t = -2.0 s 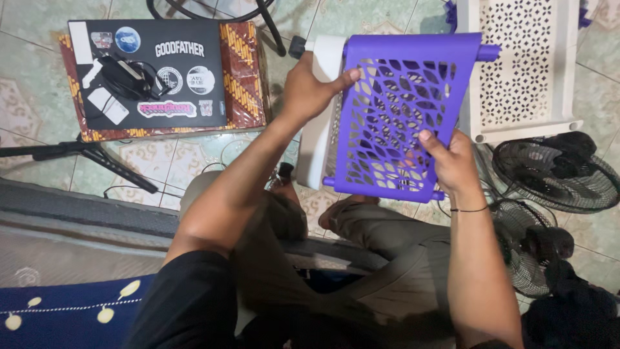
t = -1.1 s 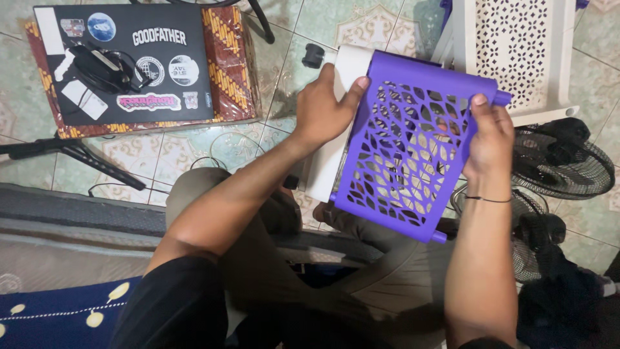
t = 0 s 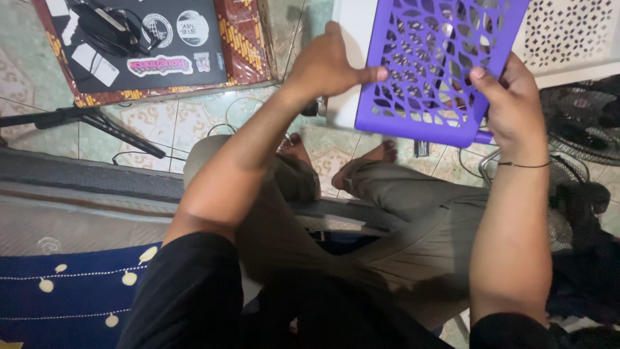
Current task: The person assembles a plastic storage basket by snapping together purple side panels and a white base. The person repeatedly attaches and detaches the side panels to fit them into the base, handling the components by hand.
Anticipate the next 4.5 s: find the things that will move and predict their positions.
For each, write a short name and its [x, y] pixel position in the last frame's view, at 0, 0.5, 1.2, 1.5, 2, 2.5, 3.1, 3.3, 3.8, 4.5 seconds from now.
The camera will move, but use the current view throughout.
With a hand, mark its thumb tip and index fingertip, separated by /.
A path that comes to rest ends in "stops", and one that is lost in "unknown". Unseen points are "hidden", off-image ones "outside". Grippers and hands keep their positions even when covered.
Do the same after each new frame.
purple perforated side panel: [436, 58] [425, 57] [436, 40] [433, 68] [408, 53] [372, 111] [358, 105] [377, 110] [375, 108] [386, 93]
white wheeled basket base with purple panel: [351, 48] [341, 49] [352, 30] [361, 43] [330, 34] [391, 73] [392, 42] [388, 40] [386, 32] [384, 26]
white perforated tray: [567, 29] [567, 29] [567, 29] [567, 29] [567, 29] [567, 29] [567, 29] [567, 29] outside outside
left hand: [382, 78]/[331, 38] [377, 56]/[325, 22] [371, 55]/[335, 26] [373, 79]/[344, 40] [350, 71]/[319, 45] [324, 81]/[289, 32] [326, 98]/[328, 90] [322, 91]/[327, 89] [318, 96]/[318, 88] [339, 72]/[338, 64]
right hand: [476, 73]/[478, 47] [447, 87]/[461, 57] [360, 122]/[363, 100] [445, 66]/[476, 46] [444, 67]/[483, 11] [399, 110]/[395, 64] [379, 118]/[375, 99] [437, 69]/[441, 55] [486, 77]/[509, 66] [543, 51]/[573, 39]

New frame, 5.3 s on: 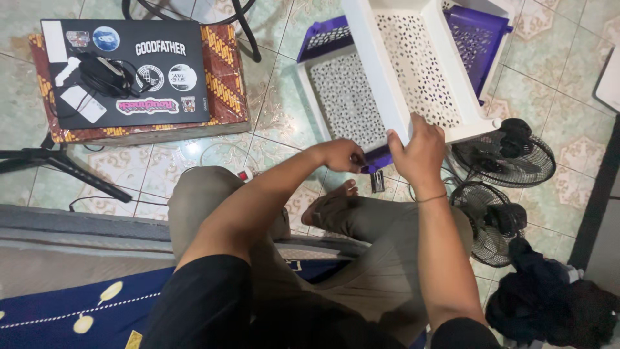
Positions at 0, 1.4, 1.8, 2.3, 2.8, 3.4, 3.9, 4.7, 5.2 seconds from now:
purple perforated side panel: [378, 158] [353, 150] [359, 151] [337, 161] [339, 157] [340, 157] [331, 142] [354, 120] [358, 124]
white wheeled basket base with purple panel: [344, 102] [328, 99] [298, 91] [277, 105] [274, 100] [274, 101] [269, 107] [332, 171] [337, 172]
white perforated tray: [417, 66] [403, 80] [402, 66] [400, 88] [377, 78] [367, 81] [374, 92] [398, 54] [408, 57]
left hand: [355, 171]/[360, 163] [357, 159]/[353, 149] [355, 128]/[352, 102] [359, 128]/[357, 95] [362, 125]/[359, 89] [365, 127]/[358, 94] [349, 95]/[333, 79] [315, 52]/[289, 34] [326, 73]/[308, 13]
right hand: [390, 134]/[409, 117] [374, 164]/[376, 129] [391, 116]/[410, 89] [424, 94]/[446, 74] [400, 98]/[424, 79] [384, 103]/[406, 85] [405, 161]/[400, 143] [411, 133]/[468, 72] [411, 128]/[451, 78]

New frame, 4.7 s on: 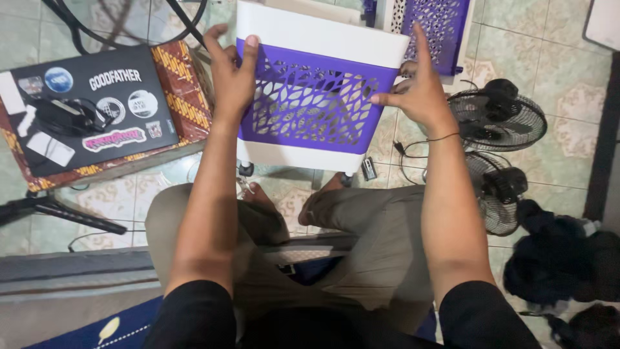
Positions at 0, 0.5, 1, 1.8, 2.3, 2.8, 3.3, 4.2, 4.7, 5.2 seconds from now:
purple perforated side panel: [312, 102] [316, 105] [317, 124] [324, 123] [333, 131] [342, 128] [350, 125] hidden hidden hidden
white wheeled basket base with purple panel: [300, 157] [303, 158] [305, 172] hidden hidden [287, 99] [292, 96] [293, 118] [293, 131] [269, 71]
white perforated tray: [325, 24] [325, 25] [326, 38] [331, 41] [317, 50] [320, 49] [326, 47] [319, 70] [317, 67] [333, 48]
left hand: [254, 40]/[227, 27] [269, 59]/[235, 1] [249, 29]/[245, 34] [274, 90]/[268, 81] [291, 113]/[278, 104] [288, 107]/[268, 120] [239, 88]/[232, 80] [235, 78]/[216, 67] [249, 87]/[231, 64] [326, 132]/[311, 119]
right hand: [375, 104]/[420, 28] [374, 99]/[403, 38] [416, 60]/[396, 78] [376, 104]/[374, 98] [375, 111]/[388, 122] [363, 104]/[371, 110] [372, 96]/[377, 100] [395, 102]/[400, 80] [360, 113]/[363, 108] [405, 78]/[412, 82]

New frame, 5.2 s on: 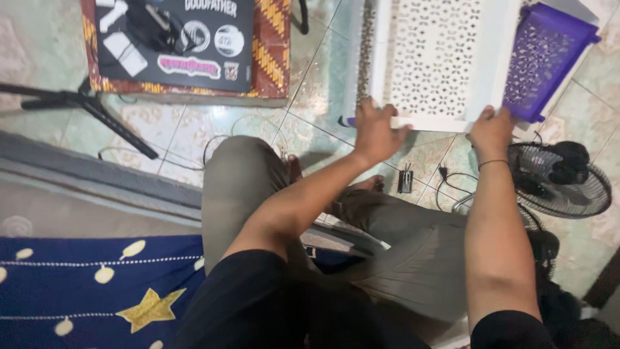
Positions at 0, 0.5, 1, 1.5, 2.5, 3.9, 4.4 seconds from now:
white wheeled basket base with purple panel: [364, 53] [378, 54] [379, 58] [372, 56] hidden [376, 57] [367, 66]
white perforated tray: [438, 53] [463, 48] [462, 55] [453, 55] [388, 49] [447, 71] [442, 73]
left hand: [406, 130]/[393, 113] [410, 128]/[419, 112] [411, 129]/[419, 111] [400, 123]/[408, 106] [368, 87]/[384, 48] [371, 128]/[370, 104] [377, 130]/[373, 122]
right hand: [489, 106]/[492, 113] [499, 109]/[501, 116] [496, 112]/[498, 118] [490, 111]/[492, 113] [426, 147]/[416, 132] [385, 127]/[392, 103] [377, 133]/[384, 112]

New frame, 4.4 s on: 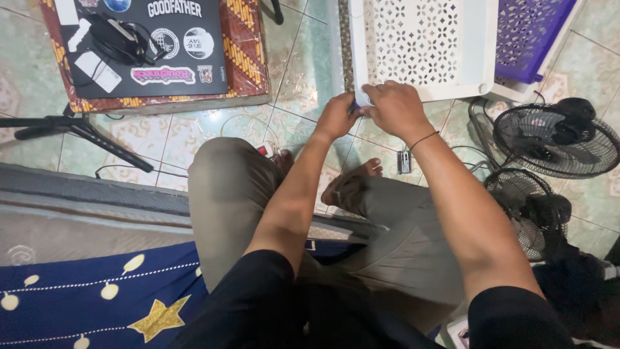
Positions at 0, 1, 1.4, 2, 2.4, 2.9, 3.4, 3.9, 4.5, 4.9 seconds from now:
white wheeled basket base with purple panel: [341, 44] [339, 65] [334, 75] [327, 89] hidden hidden hidden hidden hidden hidden
white perforated tray: [421, 39] [395, 27] [396, 42] [382, 15] [361, 7] [377, 25] [362, 51] [361, 36] [366, 50] [363, 67]
left hand: [363, 111]/[358, 102] [328, 71]/[293, 49] [317, 76]/[290, 39] [439, 98]/[445, 67] [408, 106]/[410, 88] [394, 134]/[398, 120] [425, 123]/[420, 88] [425, 100]/[417, 83] [426, 107]/[429, 91] [294, 8]/outside
right hand: [360, 114]/[364, 91] [388, 91]/[409, 86] [351, 119]/[363, 112] [424, 105]/[433, 84] [398, 110]/[413, 91] [431, 75]/[436, 60] [415, 106]/[429, 69] [408, 110]/[415, 82] [446, 72]/[435, 67] [437, 98]/[437, 84]

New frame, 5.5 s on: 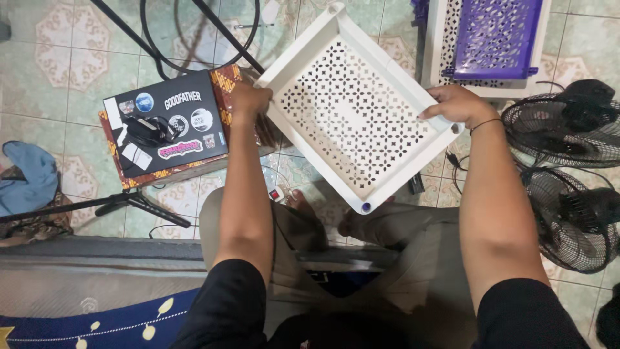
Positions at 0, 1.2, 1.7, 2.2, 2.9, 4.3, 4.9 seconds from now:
purple perforated side panel: hidden hidden hidden [263, 110] [282, 97] [232, 123] [265, 104]
white wheeled basket base with purple panel: hidden [335, 173] [331, 164] hidden hidden [292, 195] [313, 149]
white perforated tray: [351, 109] [357, 114] [349, 116] [339, 104] [339, 103] [350, 129] [368, 89]
left hand: [267, 94]/[255, 93] [286, 106]/[282, 89] [292, 108]/[289, 94] [296, 66]/[311, 30] [323, 47]/[330, 35] [278, 126]/[283, 97] [257, 127]/[256, 119]
right hand: [423, 119]/[419, 103] [293, 136]/[305, 118] [293, 132]/[305, 121] [290, 144]/[298, 129] [299, 151]/[301, 145] [356, 94]/[340, 29] [394, 23]/outside

